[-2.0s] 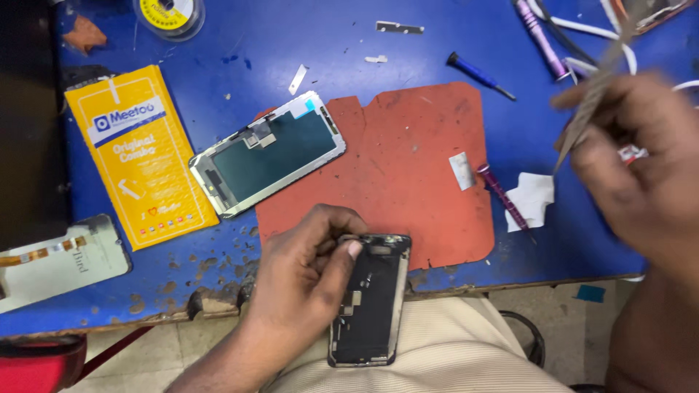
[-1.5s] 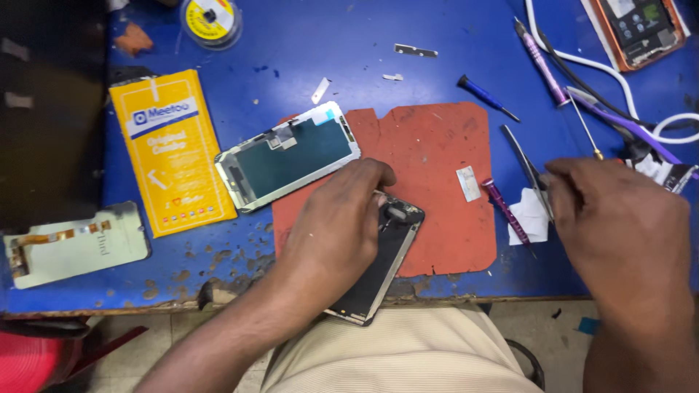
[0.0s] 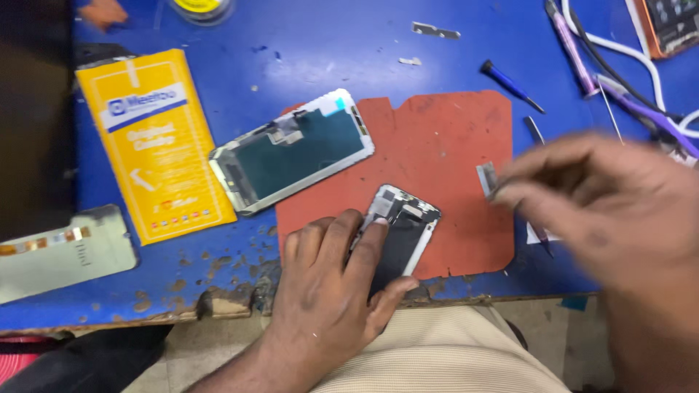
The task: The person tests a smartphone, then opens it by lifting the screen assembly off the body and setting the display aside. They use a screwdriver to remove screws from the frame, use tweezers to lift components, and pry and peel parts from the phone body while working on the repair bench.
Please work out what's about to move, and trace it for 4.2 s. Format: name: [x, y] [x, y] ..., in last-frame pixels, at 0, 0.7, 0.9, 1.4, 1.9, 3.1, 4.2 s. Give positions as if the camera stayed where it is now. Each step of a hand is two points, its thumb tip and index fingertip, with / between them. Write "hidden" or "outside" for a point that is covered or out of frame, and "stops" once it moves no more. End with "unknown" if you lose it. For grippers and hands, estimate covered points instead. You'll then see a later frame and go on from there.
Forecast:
black phone screen assembly: [393, 242] [407, 255] [407, 267] [407, 267] [410, 251] [399, 245] [401, 248]
small thin metal blade: hidden [447, 218] [453, 212] [458, 207] [451, 215] [430, 207] [432, 207]
left hand: [404, 282]/[374, 225] [422, 254]/[410, 212] [412, 223]/[415, 209] [333, 51]/[329, 49] [402, 271]/[398, 238] [395, 274]/[388, 225] [393, 277]/[385, 227]
right hand: [511, 184]/[513, 163] [468, 224]/[464, 207] [475, 219]/[473, 201] [475, 210]/[475, 199] [471, 224]/[464, 206] [456, 219]/[440, 204] [455, 227]/[443, 210]

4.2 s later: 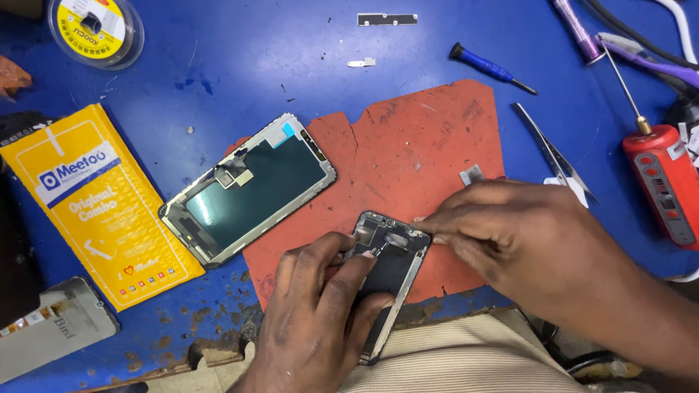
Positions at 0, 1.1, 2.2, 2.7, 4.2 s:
small thin metal blade: [416, 225] [417, 216] hidden [395, 216] [394, 213]
left hand: [385, 302]/[367, 254] [387, 301]/[364, 254] [387, 301]/[364, 255] [390, 302]/[366, 251] [408, 312]/[363, 247]
right hand: [446, 242]/[430, 225] [445, 235]/[424, 211] [437, 220]/[410, 215] [422, 217]/[404, 209] [416, 236]/[404, 219]

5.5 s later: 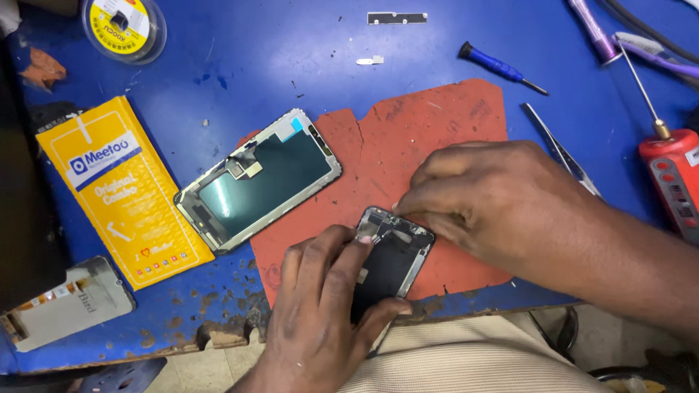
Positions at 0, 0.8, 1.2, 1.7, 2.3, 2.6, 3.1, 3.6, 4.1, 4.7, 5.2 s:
black phone screen assembly: [384, 273] [406, 316] [411, 348] [389, 352] [396, 355] [393, 353] [394, 350] [394, 347] [398, 340] [409, 349] [408, 350]
small thin metal blade: [395, 210] [475, 243] hidden hidden hidden hidden hidden hidden hidden [417, 309] [417, 298]
left hand: [406, 307]/[365, 236] [407, 314]/[387, 229] outside/[405, 270] [404, 326]/[423, 272] [415, 341]/[400, 321] [415, 332]/[398, 314] [416, 328]/[399, 312] [415, 319]/[400, 299] [417, 310]/[408, 290] [430, 326]/[404, 310] [425, 326]/[391, 280]
right hand: [421, 226]/[409, 212] [494, 246]/[493, 229] [469, 283]/[465, 272] [453, 295]/[447, 285] [466, 326]/[465, 317] [449, 328]/[441, 320] [443, 325]/[437, 318] [439, 312]/[431, 306] [427, 319]/[421, 307] [433, 306]/[426, 288] [431, 294]/[421, 293]

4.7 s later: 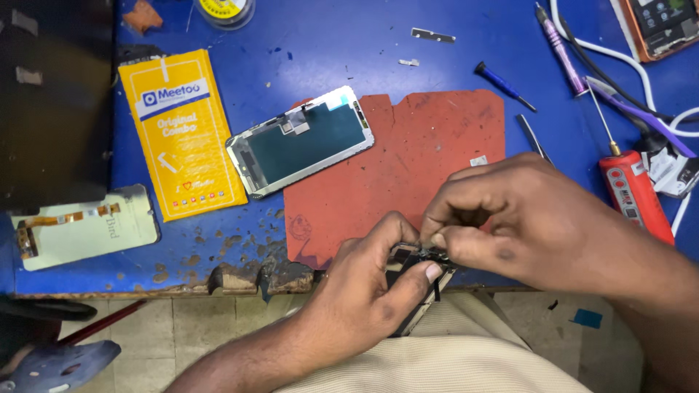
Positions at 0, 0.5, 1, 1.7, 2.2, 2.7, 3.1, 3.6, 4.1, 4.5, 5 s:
left hand: [433, 269]/[411, 259] [428, 271]/[403, 232] [419, 260]/[395, 229] [423, 268]/[396, 238] [422, 272]/[403, 256] [419, 268]/[402, 257] stops
right hand: [442, 242]/[435, 233] [436, 244]/[427, 245] [438, 247]/[433, 226] [436, 245]/[426, 245] [437, 247]/[423, 246] [451, 251]/[439, 240] [447, 261]/[448, 242] [447, 265]/[444, 242] [443, 255]/[440, 240] [448, 268]/[447, 244] [445, 270]/[446, 243]

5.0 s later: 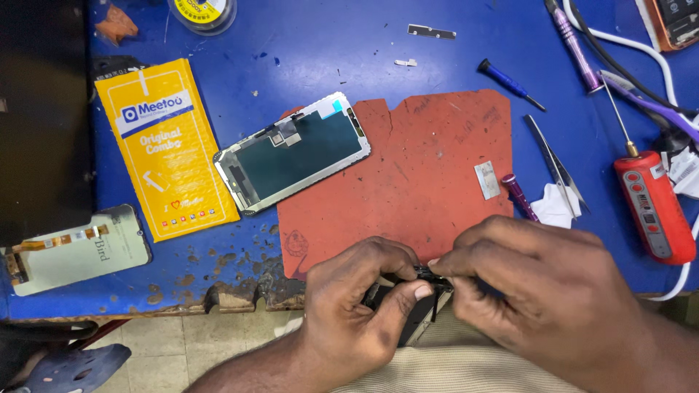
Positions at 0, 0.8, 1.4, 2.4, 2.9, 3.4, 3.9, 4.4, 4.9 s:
right hand: [450, 291]/[450, 264] [461, 286]/[463, 273] [461, 287]/[456, 267] [462, 291]/[459, 262] [465, 277]/[457, 270] [462, 266]/[442, 269] [461, 269]/[442, 270] [466, 276]/[457, 259] [468, 281]/[446, 270]

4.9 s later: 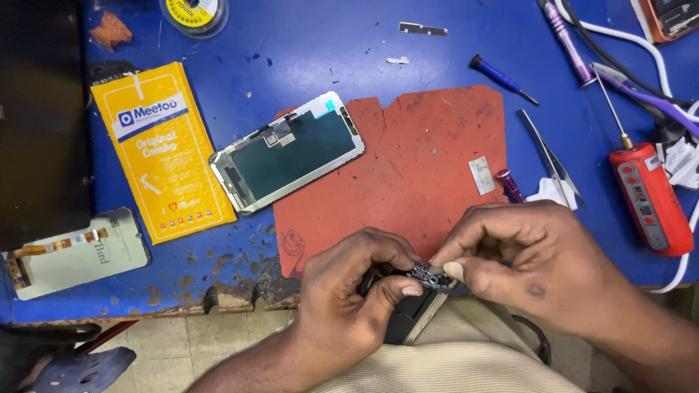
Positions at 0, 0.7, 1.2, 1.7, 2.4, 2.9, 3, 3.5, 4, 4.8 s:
black phone screen assembly: [410, 305] [395, 288] [394, 295] [390, 298] [382, 292] [392, 296] [393, 296] [396, 299] [396, 301] [398, 306]
metal tweezers: [550, 158] [550, 158] [550, 158] [550, 158] [550, 158] [647, 157] [621, 177] [521, 241] [511, 235] [517, 236]
small thin metal blade: [436, 270] [468, 202] [462, 209] stops
left hand: [418, 279]/[403, 266] [402, 253]/[391, 232] [385, 254]/[390, 233] [384, 261]/[386, 246] [377, 258]/[375, 226] [392, 270]/[387, 237] [394, 271]/[387, 238] [397, 272]/[386, 241] [397, 274]/[388, 252] [400, 282]/[388, 257]
right hand: [465, 275]/[443, 265] [489, 211]/[484, 197] [433, 269]/[446, 241] [416, 275]/[430, 250] [478, 216]/[491, 196] [607, 155]/[615, 148] [597, 197]/[619, 189] [468, 261]/[476, 234] [464, 262]/[470, 238] [469, 264]/[475, 240]

